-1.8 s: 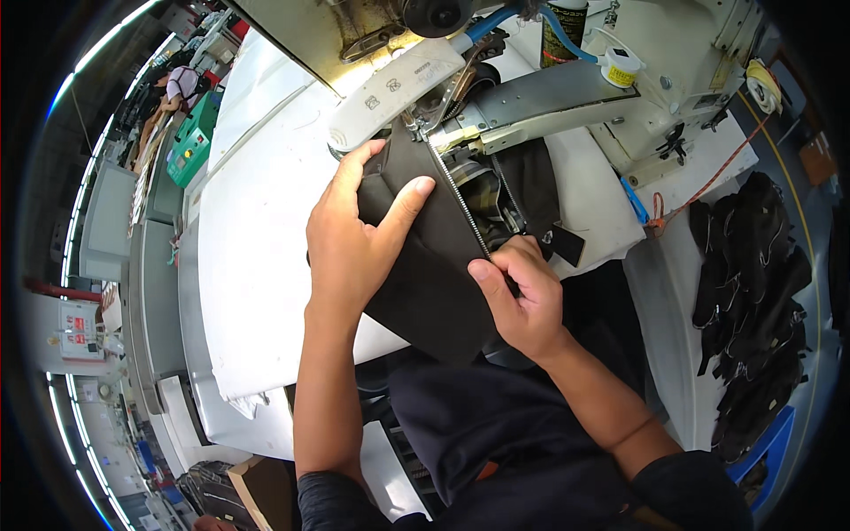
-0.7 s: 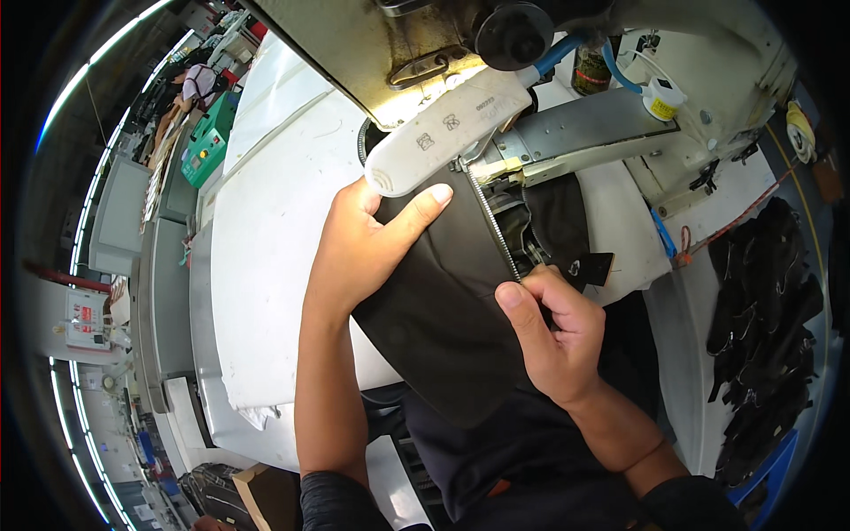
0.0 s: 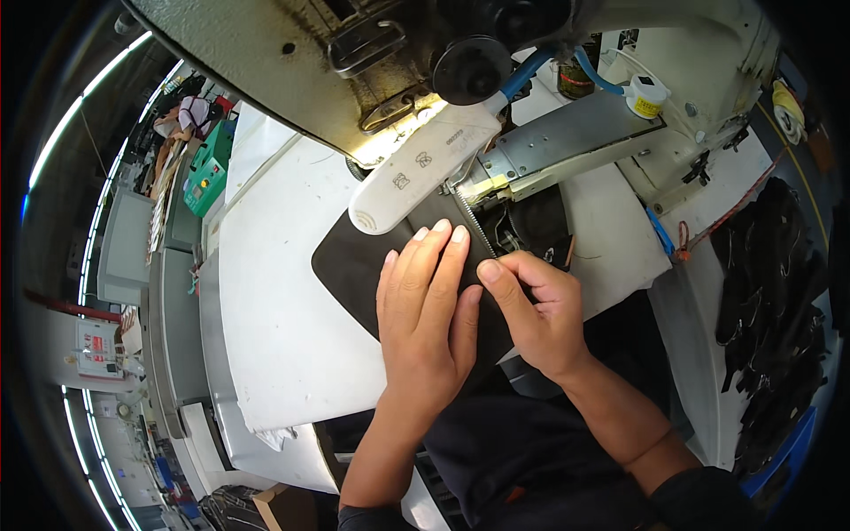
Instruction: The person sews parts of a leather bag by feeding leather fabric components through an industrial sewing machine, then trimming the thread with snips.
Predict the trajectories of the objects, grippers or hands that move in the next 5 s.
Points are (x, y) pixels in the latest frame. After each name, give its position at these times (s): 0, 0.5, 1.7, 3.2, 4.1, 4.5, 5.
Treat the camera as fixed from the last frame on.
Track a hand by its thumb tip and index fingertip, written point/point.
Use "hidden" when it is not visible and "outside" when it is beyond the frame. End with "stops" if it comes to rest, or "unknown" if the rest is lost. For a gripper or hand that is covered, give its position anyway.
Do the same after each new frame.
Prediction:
dark leather bag piece with zipper: (445, 246) (439, 245) (436, 235) (476, 262) (473, 265) (472, 256) (467, 258)
left hand: (472, 286)/(462, 235) (467, 262)/(450, 212) (453, 244)/(447, 224) (446, 236)/(430, 199) (447, 239)/(428, 200) (449, 243)/(429, 202) (473, 276)/(451, 219)
right hand: (483, 269)/(483, 282) (471, 247)/(469, 259) (470, 247)/(471, 251) (495, 333)/(508, 311) (502, 336)/(528, 324) (506, 335)/(528, 333) (520, 342)/(520, 351)

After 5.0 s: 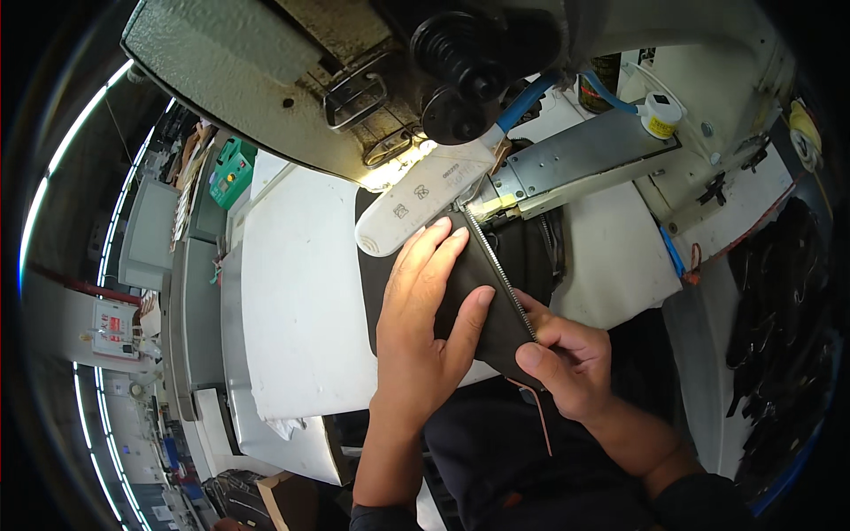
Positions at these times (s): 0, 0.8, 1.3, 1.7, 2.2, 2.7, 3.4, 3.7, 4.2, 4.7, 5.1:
dark leather bag piece with zipper: (474, 272) (474, 264) (467, 251) (467, 256) (450, 216) (464, 236) (479, 249) (488, 251) (489, 241) (496, 238) (487, 238)
left hand: (480, 289)/(461, 234) (478, 287)/(470, 239) (457, 262)/(458, 236) (448, 254)/(448, 232) (472, 270)/(458, 235) (467, 263)/(453, 239) (482, 268)/(468, 244) (485, 268)/(468, 241) (478, 253)/(469, 229) (476, 250)/(469, 224) (481, 245)/(466, 219)
right hand: (520, 355)/(520, 364) (500, 309)/(493, 317) (472, 254)/(469, 271) (469, 236)/(466, 247) (477, 229)/(483, 262) (505, 257)/(497, 264) (500, 244)/(513, 239) (506, 249)/(516, 243) (511, 209)/(506, 175) (498, 170)/(498, 196) (498, 210)/(507, 203)

